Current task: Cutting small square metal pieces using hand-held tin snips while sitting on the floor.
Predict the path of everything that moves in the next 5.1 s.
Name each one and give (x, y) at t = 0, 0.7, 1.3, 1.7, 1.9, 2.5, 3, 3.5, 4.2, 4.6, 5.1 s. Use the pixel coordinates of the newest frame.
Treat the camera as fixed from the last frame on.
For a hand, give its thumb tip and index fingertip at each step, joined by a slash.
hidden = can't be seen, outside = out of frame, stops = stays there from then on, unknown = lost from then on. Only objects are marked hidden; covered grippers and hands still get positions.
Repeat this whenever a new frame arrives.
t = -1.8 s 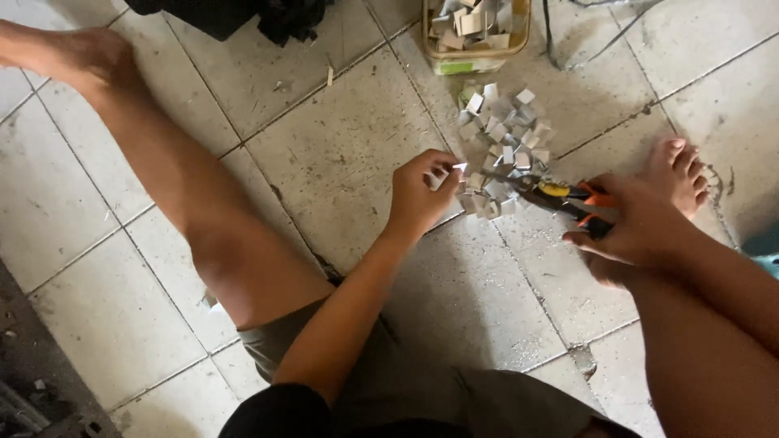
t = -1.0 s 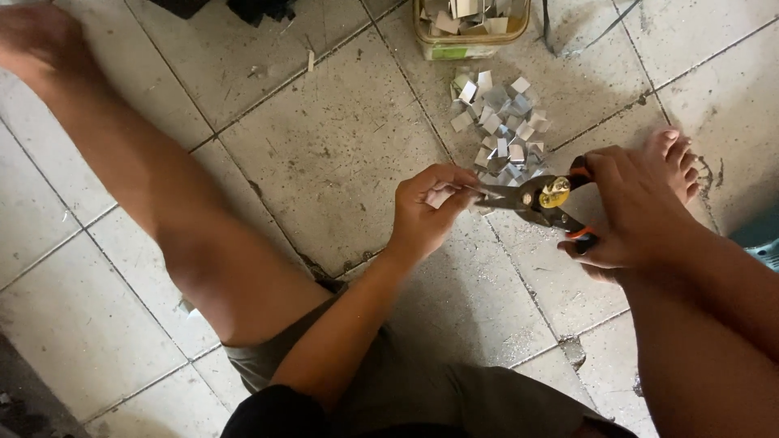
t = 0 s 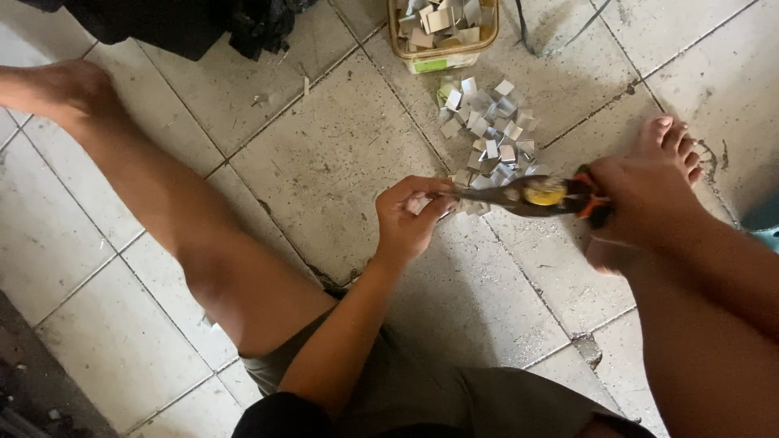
tin snips with orange and black handles: (545, 196) (546, 189) (558, 179) (547, 199) (552, 199) (558, 185) (551, 200) (558, 192) (541, 203) (540, 198) (540, 208)
small square metal piece: hidden hidden (458, 171) (458, 197) (459, 201) hidden hidden hidden hidden hidden hidden
small square metal piece: hidden hidden hidden hidden hidden hidden (455, 98) (454, 176) (450, 219) (453, 214) (453, 224)
left hand: (451, 202)/(445, 189) (440, 82)/(439, 65) (460, 179)/(454, 166) (464, 202)/(455, 178) (462, 206)/(457, 194) (439, 100)/(439, 87) (458, 104)/(446, 87) (454, 179)/(445, 162) (441, 226)/(438, 219) stops
right hand: (594, 209)/(585, 187) (576, 213)/(595, 190) (583, 220)/(589, 175) (590, 230)/(577, 172) (617, 257)/(583, 174) (616, 229)/(595, 168) (596, 221)/(586, 171) (597, 224)/(592, 161) (603, 220)/(571, 166) (591, 223)/(578, 143) (592, 206)/(577, 168)

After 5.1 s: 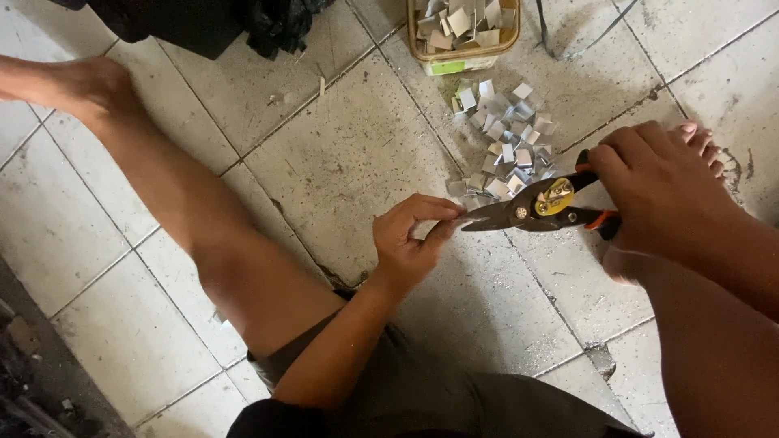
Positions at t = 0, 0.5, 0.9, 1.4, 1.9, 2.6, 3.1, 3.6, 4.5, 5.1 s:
tin snips with orange and black handles: (556, 204) (559, 201) (560, 187) (579, 188) (569, 196) (570, 193) (558, 193) (554, 213) (582, 187) (605, 127)
small square metal piece: hidden hidden hidden (477, 89) (460, 97) (466, 191) (464, 187) (453, 211) outside hidden
left hand: (456, 223)/(451, 218) (457, 220)/(450, 214) (454, 217)/(447, 210) (464, 39)/(451, 0) (453, 107)/(453, 90) (452, 190)/(457, 179) (460, 199)/(460, 179) (454, 216)/(457, 203) (451, 6)/outside (495, 187)/(496, 135)
right hand: (610, 203)/(595, 164) (609, 220)/(592, 145) (614, 185)/(612, 159) (629, 219)/(622, 170) (629, 220)/(609, 178) (613, 241)/(608, 168) (589, 242)/(593, 165) (609, 244)/(586, 178) (635, 215)/(620, 172) (614, 184)/(639, 146)

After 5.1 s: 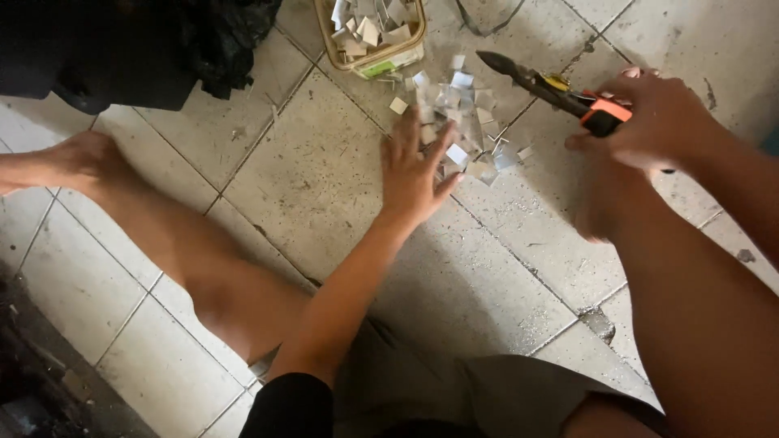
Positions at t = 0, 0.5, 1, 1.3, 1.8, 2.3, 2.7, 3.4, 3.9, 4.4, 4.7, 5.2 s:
tin snips with orange and black handles: (555, 94) (575, 79) (489, 173) (421, 214) (352, 206) (305, 206) (316, 202) (331, 209) (331, 212) (428, 201) (512, 149) (497, 219)
pile of small metal squares: (460, 122) (432, 129) stops
left hand: (464, 172)/(451, 123) (401, 187)/(384, 160) (481, 247)/(443, 151) (438, 205)/(426, 189) (348, 195)/(345, 184) (290, 197)/(289, 183) (301, 197)/(301, 180) (321, 202)/(318, 187) (322, 205)/(321, 191) (403, 237)/(385, 156) (207, 253)/(286, 143) (349, 347)/(259, 201)
right hand: (573, 150)/(596, 106) (609, 128)/(610, 88) (539, 220)/(500, 144) (504, 279)/(453, 187) (531, 212)/(532, 215) (553, 206)/(531, 212) (513, 218)/(558, 235) (506, 258)/(454, 241) (495, 254)/(536, 277) (499, 249)/(460, 147) (574, 259)/(535, 182) (546, 265)/(540, 219)

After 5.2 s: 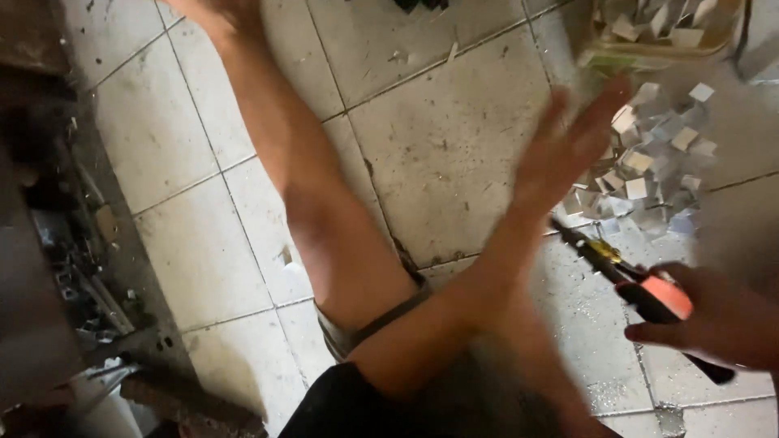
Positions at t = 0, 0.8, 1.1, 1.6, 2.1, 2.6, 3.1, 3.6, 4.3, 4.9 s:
tin snips with orange and black handles: (605, 259) (570, 236) (675, 246) (693, 234) (696, 236) (661, 278) (682, 264) (685, 259) (717, 220) (689, 234)
small square metal piece: hidden hidden (557, 154) (538, 155) (553, 162) (553, 195) (552, 223) (557, 234) (573, 107) hidden
left hand: (556, 372)/(551, 157) (340, 10)/outside (513, 137)/(502, 112) (524, 161)/(535, 147) (536, 170)/(550, 156) (537, 201)/(541, 186) (545, 234)/(538, 214) (554, 243)/(543, 224) (597, 114)/(586, 96) (519, 178)/(529, 164)
right hand: (646, 331)/(653, 280) (649, 294)/(641, 200) (757, 286)/(746, 234) outside/(743, 180) (754, 298)/(756, 275) (716, 364)/(712, 296) (735, 336)/outside (760, 337)/outside outside (737, 291)/(742, 240)

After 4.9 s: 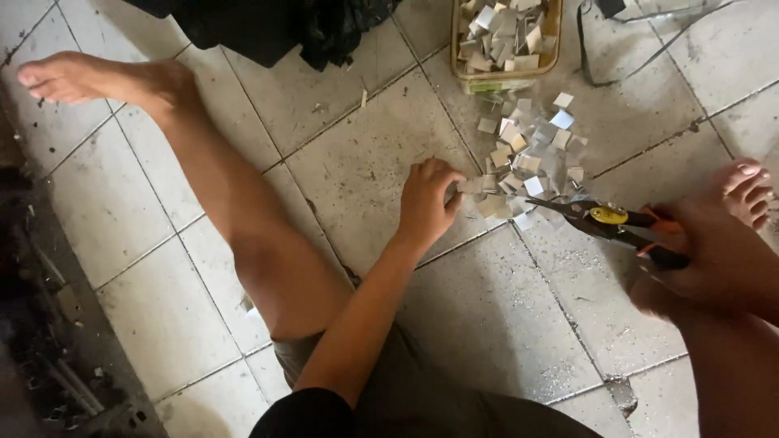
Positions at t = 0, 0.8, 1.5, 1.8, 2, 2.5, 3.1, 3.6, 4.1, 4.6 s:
tin snips with orange and black handles: (607, 221) (586, 228) (585, 214) (588, 245) (594, 248) (593, 245) (589, 206) (590, 221) (606, 170) (587, 231)
small square metal piece: (461, 186) (474, 226) (449, 154) hidden hidden hidden hidden hidden hidden hidden
small square metal piece: hidden hidden hidden hidden hidden (474, 192) (491, 199) (488, 221) (460, 181) hidden
left hand: (457, 196)/(461, 182) (470, 233)/(460, 223) (465, 153)/(459, 148) (488, 83)/(486, 62) (480, 163)/(478, 144) (473, 200)/(474, 185) (489, 217)/(489, 191) (487, 226)/(468, 219) (464, 195)/(453, 188) (495, 111)/(495, 92)
right hand: (656, 264)/(649, 220) (660, 267)/(621, 191) (641, 237)/(642, 193) (662, 267)/(641, 225) (653, 283)/(645, 234) (654, 277)/(644, 226) (651, 257)/(641, 181) (651, 265)/(634, 176) (680, 225)/(669, 167) (655, 256)/(646, 239)

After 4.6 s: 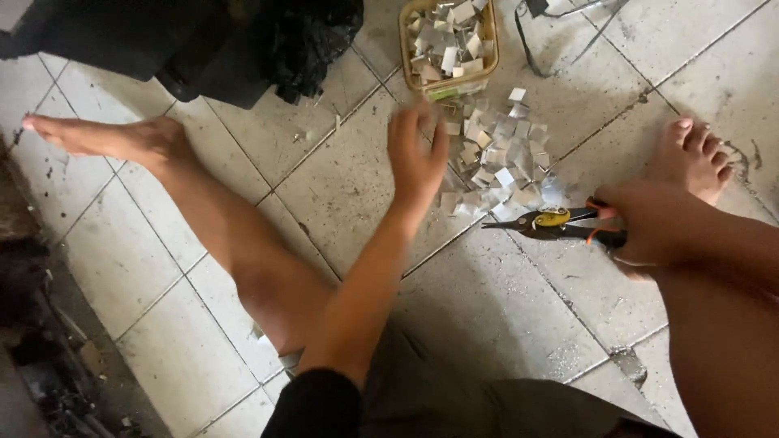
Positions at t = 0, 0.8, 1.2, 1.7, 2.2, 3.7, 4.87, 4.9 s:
tin snips with orange and black handles: (553, 224) (535, 214) (540, 218) (555, 192) (558, 191) (548, 223) (536, 227) (537, 227)
small square metal piece: hidden (446, 219) (433, 230) (420, 188) hidden hidden hidden hidden
left hand: (441, 128)/(436, 111) (450, 229)/(435, 206) (435, 234)/(412, 236) (426, 185)/(416, 179) (430, 167)/(427, 148) (443, 232)/(434, 205) (433, 146)/(432, 124) (434, 143)/(434, 120)
right hand: (617, 238)/(607, 223) (613, 246)/(567, 182) (605, 242)/(571, 173) (614, 231)/(597, 180) (601, 239)/(606, 192) (618, 264)/(573, 193) (605, 253)/(586, 207) (604, 254)/(586, 207)

